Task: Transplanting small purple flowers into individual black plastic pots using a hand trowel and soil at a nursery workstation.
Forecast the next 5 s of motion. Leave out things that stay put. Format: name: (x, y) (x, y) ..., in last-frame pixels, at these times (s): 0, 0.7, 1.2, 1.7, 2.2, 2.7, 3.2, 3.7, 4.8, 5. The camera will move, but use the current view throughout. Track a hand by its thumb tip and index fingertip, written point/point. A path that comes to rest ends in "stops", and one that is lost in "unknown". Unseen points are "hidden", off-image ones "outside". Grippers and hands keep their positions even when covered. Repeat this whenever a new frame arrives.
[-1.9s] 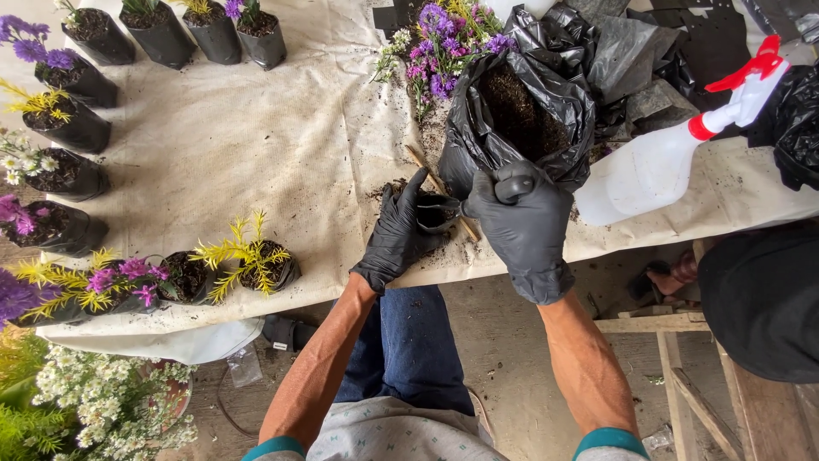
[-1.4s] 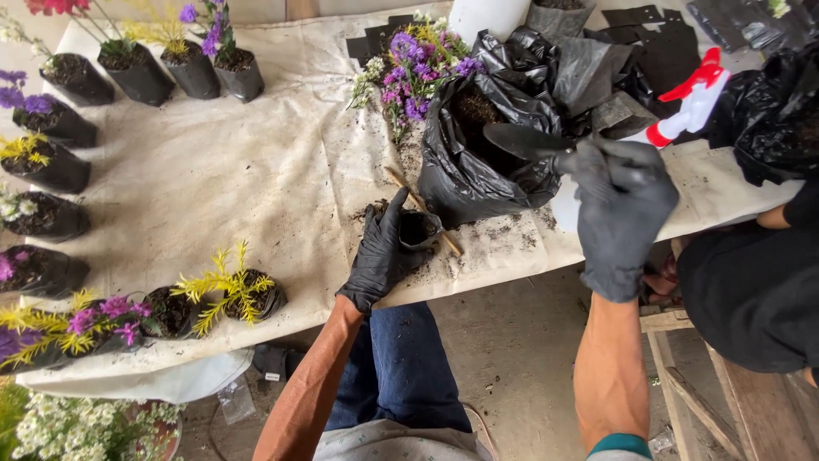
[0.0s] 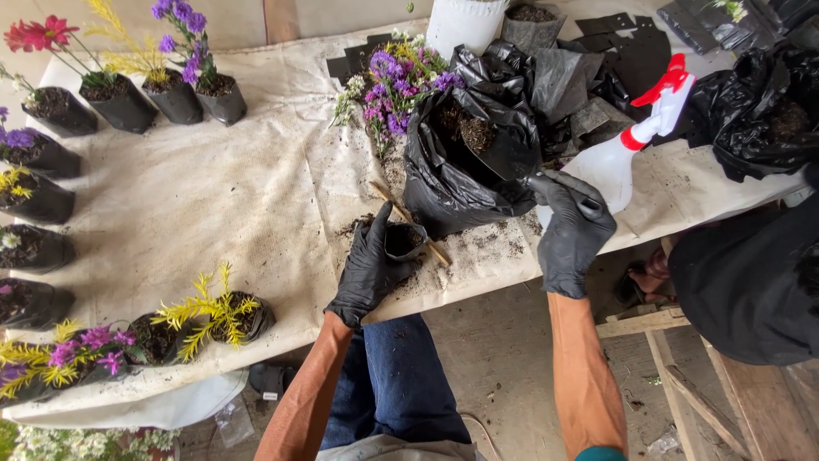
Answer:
black hand trowel: (522, 172) (469, 254) (454, 248) (436, 246) (424, 242) (432, 248) (448, 234) (433, 237) stops
right hand: (537, 179)/(554, 175) (495, 258)/(503, 248) (461, 245)/(468, 232) (451, 239)/(460, 226) (429, 242)/(438, 223) (445, 244)/(454, 242) (472, 205)/(479, 216) (458, 207)/(464, 219) (454, 211)/(463, 219) (454, 218)/(460, 227)

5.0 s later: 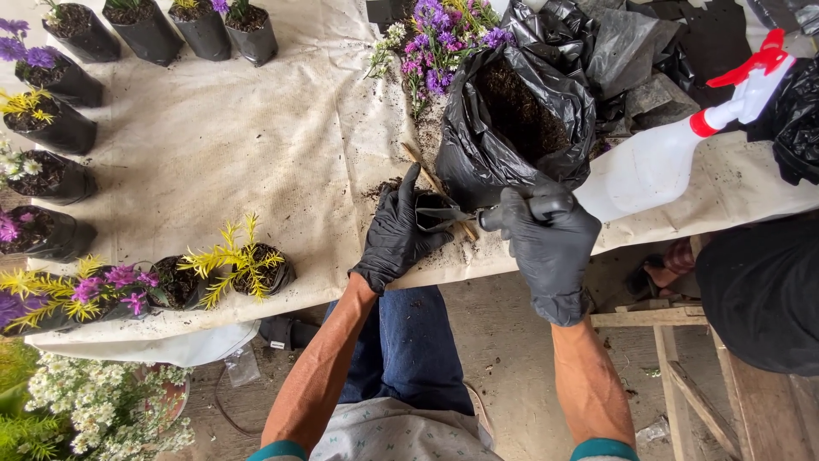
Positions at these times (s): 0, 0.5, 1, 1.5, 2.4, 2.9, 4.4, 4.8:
black hand trowel: (472, 218) (564, 199) (546, 147) (544, 144) (575, 155) (541, 222) (497, 226) (487, 224)
left hand: (446, 237)/(416, 166) (449, 238)/(421, 176) (447, 239)/(446, 234) (445, 238)/(442, 233) (423, 207)/(419, 171) (417, 202)/(419, 172) (452, 251)/(422, 179) (413, 182)/(419, 194)
right hand: (498, 193)/(503, 202) (599, 179)/(606, 187) (546, 154)/(551, 145) (548, 147)/(559, 142) (605, 172)/(616, 163) (577, 241)/(585, 233) (500, 222)/(518, 209) (491, 221)/(506, 209)

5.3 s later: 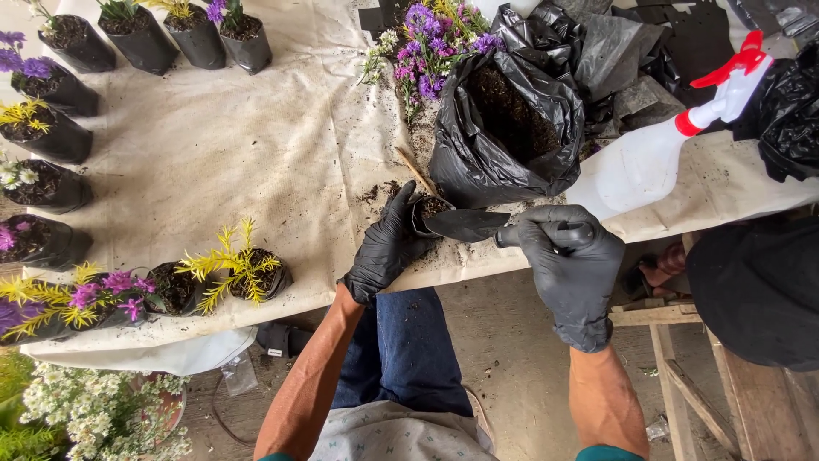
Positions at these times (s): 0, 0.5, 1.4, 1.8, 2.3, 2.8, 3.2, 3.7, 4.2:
black hand trowel: (489, 229) (484, 226) (485, 228) (478, 231) (481, 221) (474, 232) (476, 236) (474, 227) (469, 218)
left hand: (416, 191)/(418, 194) (417, 198)/(414, 194) (441, 238)/(423, 181) (431, 243)/(417, 186) (451, 248)/(429, 172) (451, 250)/(424, 178) (446, 249)/(420, 178) (449, 245)/(425, 177) (451, 241)/(424, 179)
right hand: (497, 221)/(514, 215) (489, 226)/(503, 212) (486, 217)/(501, 213) (494, 224)/(505, 221) (502, 208)/(517, 211) (477, 236)/(498, 224) (479, 233)/(499, 232) (487, 223)/(500, 214) (476, 219)/(495, 212)

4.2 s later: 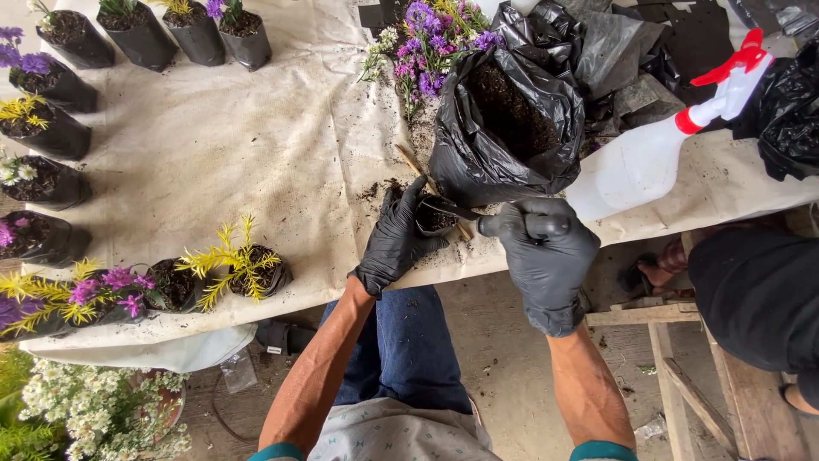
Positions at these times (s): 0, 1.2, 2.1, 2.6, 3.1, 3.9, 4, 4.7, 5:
black hand trowel: (471, 216) (553, 147) (543, 137) (553, 150) (542, 208) (502, 229) (494, 229) (482, 233) (491, 237)
right hand: (478, 217)/(497, 211) (553, 154)/(566, 143) (560, 147)/(578, 137) (577, 161)/(593, 152) (574, 226)/(587, 212) (520, 230)/(533, 221) (515, 231)/(529, 221) (498, 241)/(512, 232) (507, 245)/(523, 237)

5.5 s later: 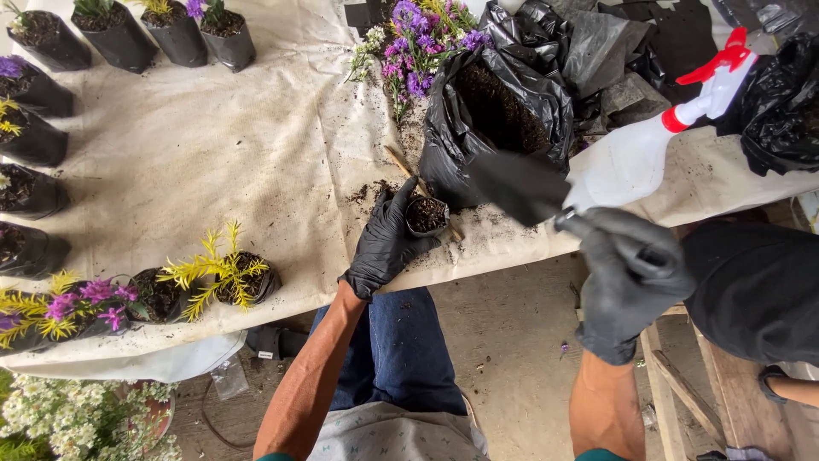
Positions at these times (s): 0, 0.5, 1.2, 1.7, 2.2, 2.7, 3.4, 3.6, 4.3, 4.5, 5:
black hand trowel: (548, 205) (525, 133) (534, 141) (548, 147) (519, 229) (497, 230) (496, 222) (485, 224) (467, 219) (462, 218) (454, 221)
right hand: (570, 217)/(588, 213) (527, 149)/(536, 139) (556, 150)/(569, 144) (579, 159)/(595, 152) (557, 233)/(563, 222) (524, 228)/(529, 217) (503, 223)/(516, 213) (500, 214)/(507, 200) (464, 219)/(460, 218) (473, 217)/(462, 218) (468, 222)/(463, 207)

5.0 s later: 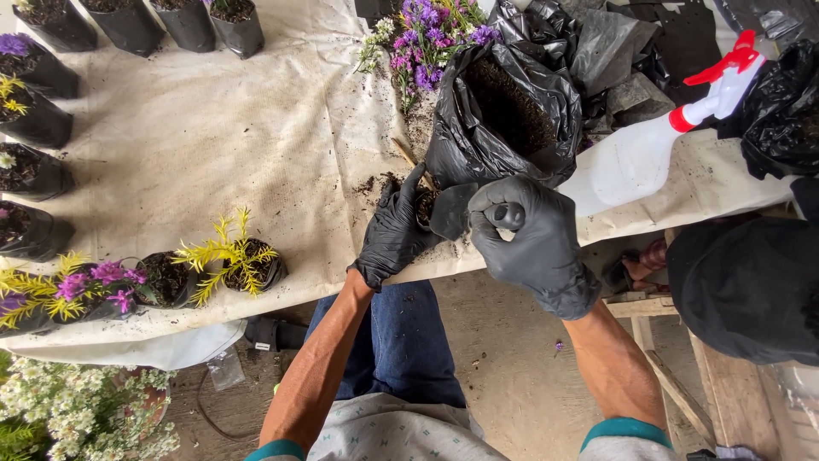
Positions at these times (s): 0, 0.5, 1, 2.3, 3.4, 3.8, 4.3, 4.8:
black hand trowel: (465, 213) (479, 216) (464, 225) (493, 230) (536, 129) (554, 140) (556, 189) (510, 229)
right hand: (478, 214)/(474, 198) (489, 221)/(499, 209) (467, 225)/(475, 216) (512, 229)/(517, 229) (550, 133)/(562, 128) (576, 146)/(594, 139) (598, 203)/(606, 195) (551, 231)/(550, 224)

